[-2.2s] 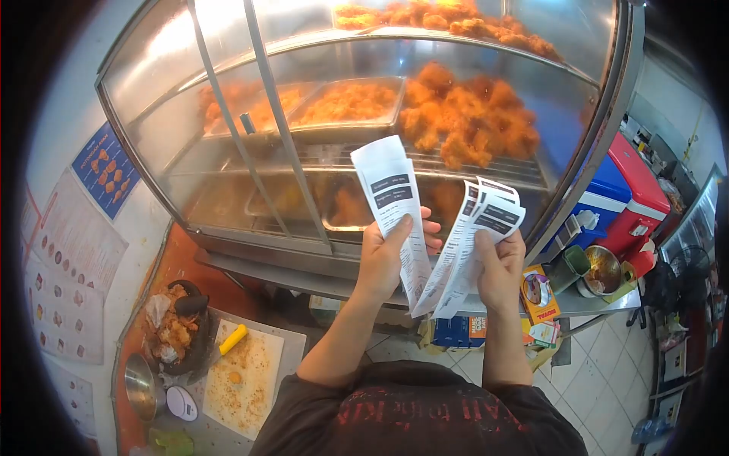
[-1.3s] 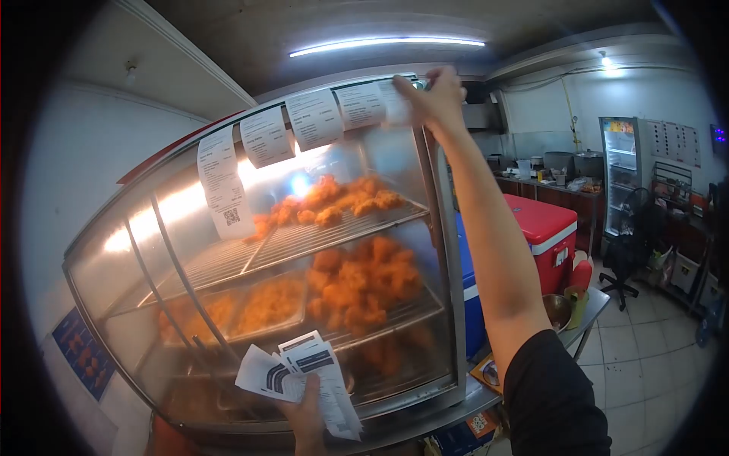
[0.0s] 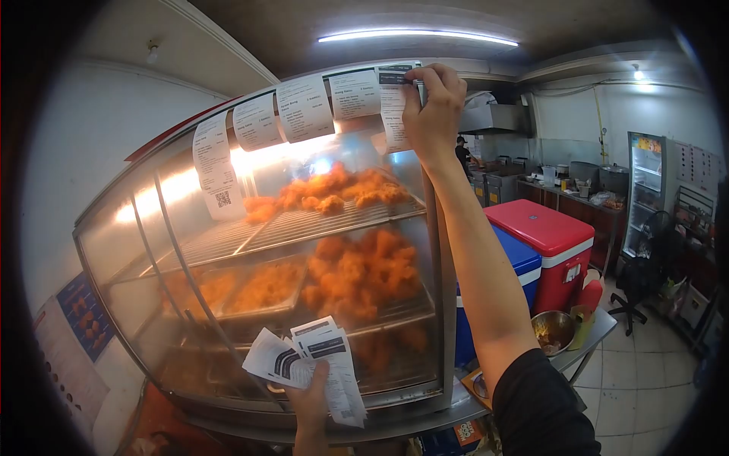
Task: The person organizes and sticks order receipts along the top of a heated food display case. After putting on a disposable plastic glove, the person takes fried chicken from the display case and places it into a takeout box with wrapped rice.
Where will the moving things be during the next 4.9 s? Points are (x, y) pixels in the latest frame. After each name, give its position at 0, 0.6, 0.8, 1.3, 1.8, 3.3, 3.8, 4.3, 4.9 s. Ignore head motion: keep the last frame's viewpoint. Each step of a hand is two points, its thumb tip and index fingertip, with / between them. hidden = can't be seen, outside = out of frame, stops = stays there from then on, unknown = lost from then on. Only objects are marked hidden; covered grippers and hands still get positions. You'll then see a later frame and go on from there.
bunch of order receipts: (310, 365) (236, 322) (237, 291) (250, 273) (248, 284) (229, 298) (178, 318) (162, 333) (150, 335)
curled receipt: (304, 108) (304, 108) (304, 108) (304, 108) (304, 108) (304, 108) (306, 103) (213, 149) (175, 161)
curled receipt: (354, 93) (354, 93) (354, 93) (354, 93) (354, 93) (354, 93) (334, 100) stops
curled receipt: (394, 108) (405, 113) (406, 114) (409, 104) (404, 103) (376, 96) stops
left hand: (323, 364)/(307, 351) (247, 329)/(229, 312) (246, 297)/(235, 284) (255, 266)/(255, 258) (251, 285)/(248, 274) (235, 300)/(227, 286) (183, 322)/(171, 306) (166, 336)/(157, 324) (158, 340)/(150, 326)
right hand: (412, 87)/(411, 80) (402, 69)/(399, 63) (401, 67)/(401, 63) (405, 79)/(414, 60) (399, 60)/(405, 64) (356, 64)/(364, 65) (227, 125)/(236, 93) (150, 166)/(157, 141) (123, 129)/(154, 98)

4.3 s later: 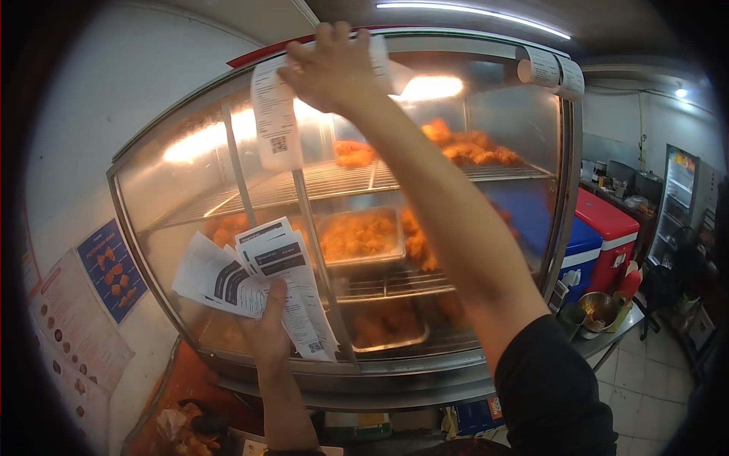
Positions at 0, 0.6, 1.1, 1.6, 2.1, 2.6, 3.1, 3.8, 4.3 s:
bunch of order receipts: (264, 279) (254, 281) (284, 245) (274, 253) (298, 246) (357, 225) (366, 212) (301, 242) (269, 255)
curled receipt: (387, 68) (344, 66) (340, 74) (337, 74) (380, 79) (503, 68) (513, 68) stops
left hand: (273, 283)/(256, 268) (271, 287)/(252, 269) (302, 247)/(276, 228) (291, 254)/(269, 238) (312, 249)/(289, 231) (370, 225)/(355, 213) (378, 208)/(371, 200) (316, 246)/(302, 233) (279, 260)/(269, 247)
right hand: (286, 69)/(296, 46) (274, 10)/outside (353, 73)/(347, 52) (349, 66)/(347, 56) (378, 44)/(371, 40) (493, 40)/(495, 35) (505, 36)/(503, 37) (507, 38)/(507, 40) (501, 41)/(499, 43)

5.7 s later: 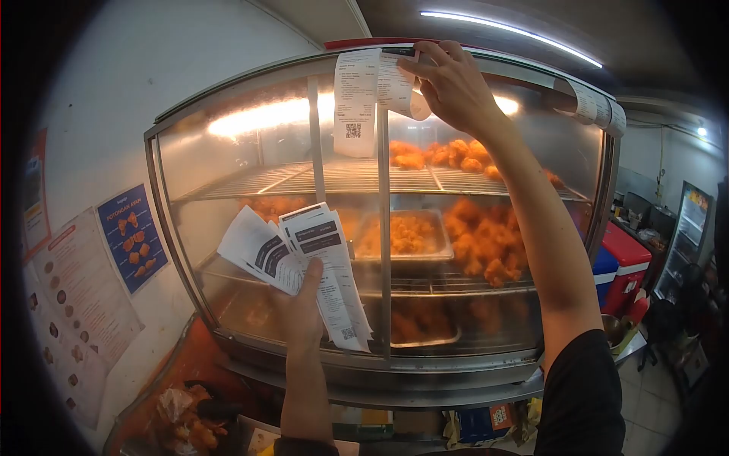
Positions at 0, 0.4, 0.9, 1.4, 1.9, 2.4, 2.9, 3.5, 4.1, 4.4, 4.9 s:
bunch of order receipts: (305, 256) (316, 236) (328, 227) (334, 226) (368, 232) (380, 227) (341, 230) (351, 226) (302, 243) stops
long receipt with QR code: (355, 103) (355, 103) (355, 103) (355, 103) (355, 103) (355, 103) (355, 103) (355, 103) (329, 95) (358, 101) (357, 107)
curled receipt: (399, 84) (403, 91) (401, 89) (401, 76) (401, 76) (401, 76) (397, 74) (401, 250) (368, 258) stops
left hand: (314, 261)/(301, 250) (325, 239)/(317, 230) (338, 224)/(336, 217) (342, 223)/(340, 216) (366, 223)/(359, 213) (368, 225)/(364, 218) (355, 231)/(337, 217) (360, 224)/(357, 213) (311, 244)/(307, 236) (309, 246)/(304, 238) (309, 249)/(297, 238)
right hand: (424, 78)/(407, 64) (395, 61)/(404, 57) (398, 54)/(403, 42) (420, 85)/(442, 80) (403, 216)/(397, 211) (419, 218)/(416, 212) (405, 73)/(434, 70) (403, 212)/(399, 216) (359, 60)/(376, 69) (375, 80)/(382, 83) (376, 90)/(382, 92)

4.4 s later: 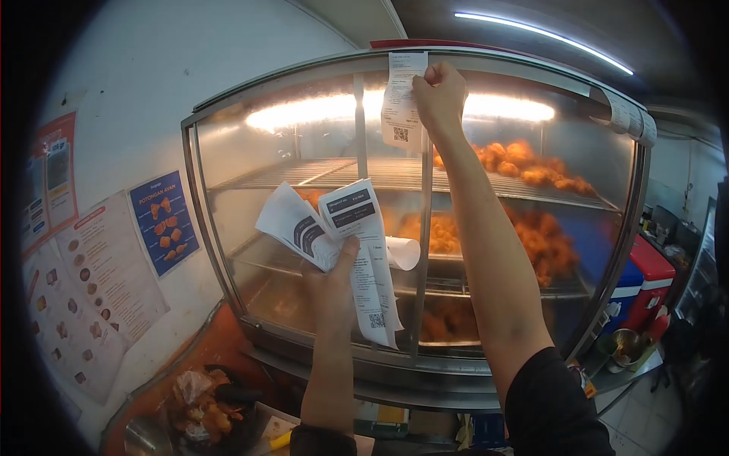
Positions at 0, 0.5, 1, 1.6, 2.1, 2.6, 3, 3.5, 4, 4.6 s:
bunch of order receipts: (342, 237) (341, 237) (371, 255) (519, 273) (527, 278) (535, 249) (538, 199) (545, 95) (546, 98) (542, 100)
long receipt with QR code: (402, 100) (401, 106) (436, 280) hidden hidden hidden hidden hidden hidden hidden
curled receipt: (402, 252) (405, 255) (447, 305) hidden hidden hidden hidden hidden hidden hidden
black-header receipt with QR code: hidden hidden hidden hidden hidden (548, 264) (554, 223) (576, 129) (589, 145) (588, 144)
left hand: (352, 238)/(346, 230) (351, 241)/(340, 230) (386, 250)/(359, 224) (505, 312)/(488, 264) (531, 278)/(529, 265) (543, 245)/(536, 228) (555, 200)/(552, 187) (568, 108)/(558, 98) (577, 119)/(563, 108) (576, 122)/(564, 106)
right hand: (420, 81)/(426, 84) (420, 91)/(426, 92) (426, 250)/(403, 242) (538, 236)/(528, 235) (544, 285)/(540, 266) (564, 226)/(566, 222) (562, 181)/(562, 183) (607, 63)/(612, 57) (573, 69)/(571, 75) (571, 65)/(566, 59)

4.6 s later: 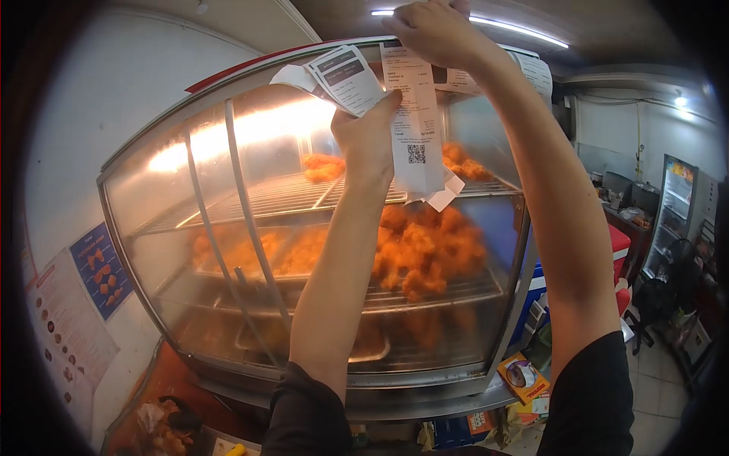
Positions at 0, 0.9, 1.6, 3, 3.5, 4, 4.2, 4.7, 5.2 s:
bunch of order receipts: (345, 84) (342, 85) (303, 99) (305, 117) (292, 134) (252, 122) (254, 113) (249, 130) (260, 132)
black-header receipt with QR code: (413, 116) (412, 110) (393, 131) stops
black-header receipt with QR code: hidden hidden (349, 95) (360, 98) (366, 98) (338, 120) stops
black-header receipt with QR code: hidden hidden hidden hidden hidden (294, 119) (295, 113) (298, 127) (308, 118)
left hand: (400, 94)/(385, 80) (398, 93)/(383, 85) (345, 103)/(337, 98) (346, 115)/(329, 109) (309, 121)/(308, 116) (292, 121)/(286, 115) (296, 117)/(293, 112) (286, 136)/(279, 125) (299, 137)/(287, 129)
right hand: (385, 27)/(393, 24) (391, 26)/(398, 26) (356, 41)/(366, 11) (333, 38)/(359, 39) (331, 32)/(354, 24) (302, 42)/(316, 14) (306, 31)/(299, 24) (299, 46)/(309, 47) (277, 46)/(302, 41)

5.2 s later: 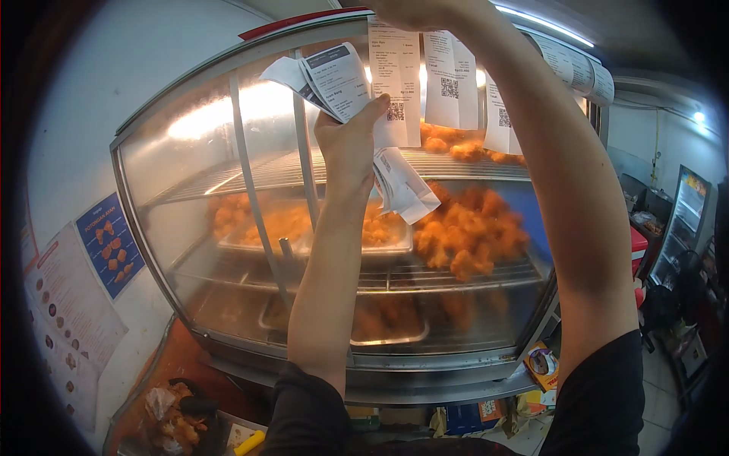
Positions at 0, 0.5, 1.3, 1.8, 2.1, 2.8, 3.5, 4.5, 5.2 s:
bunch of order receipts: (337, 89) (332, 90) (282, 91) (289, 100) (287, 103) (286, 107) (237, 112) (249, 117) (237, 130)
black-header receipt with QR code: (395, 82) (395, 79) (377, 90) stops
black-header receipt with QR code: hidden hidden (320, 103) (336, 91) (340, 92) (337, 86) (346, 91) stops
black-header receipt with QR code: hidden hidden hidden hidden hidden hidden (276, 127) (290, 91) (308, 75)
left hand: (386, 100)/(367, 90) (382, 97)/(363, 91) (332, 96)/(326, 90) (328, 112)/(319, 102) (329, 113)/(319, 103) (326, 114)/(314, 103) (289, 113)/(283, 104) (287, 122)/(277, 112) (240, 115)/(247, 112)
right hand: (367, 2)/(386, 4) (370, 2)/(391, 5) (319, 25)/(332, 9) (349, 11)/(344, 15) (333, 14)/(347, 15) (324, 12)/(349, 16) (254, 60)/(271, 29) (273, 28)/(298, 19) (271, 25)/(300, 20)

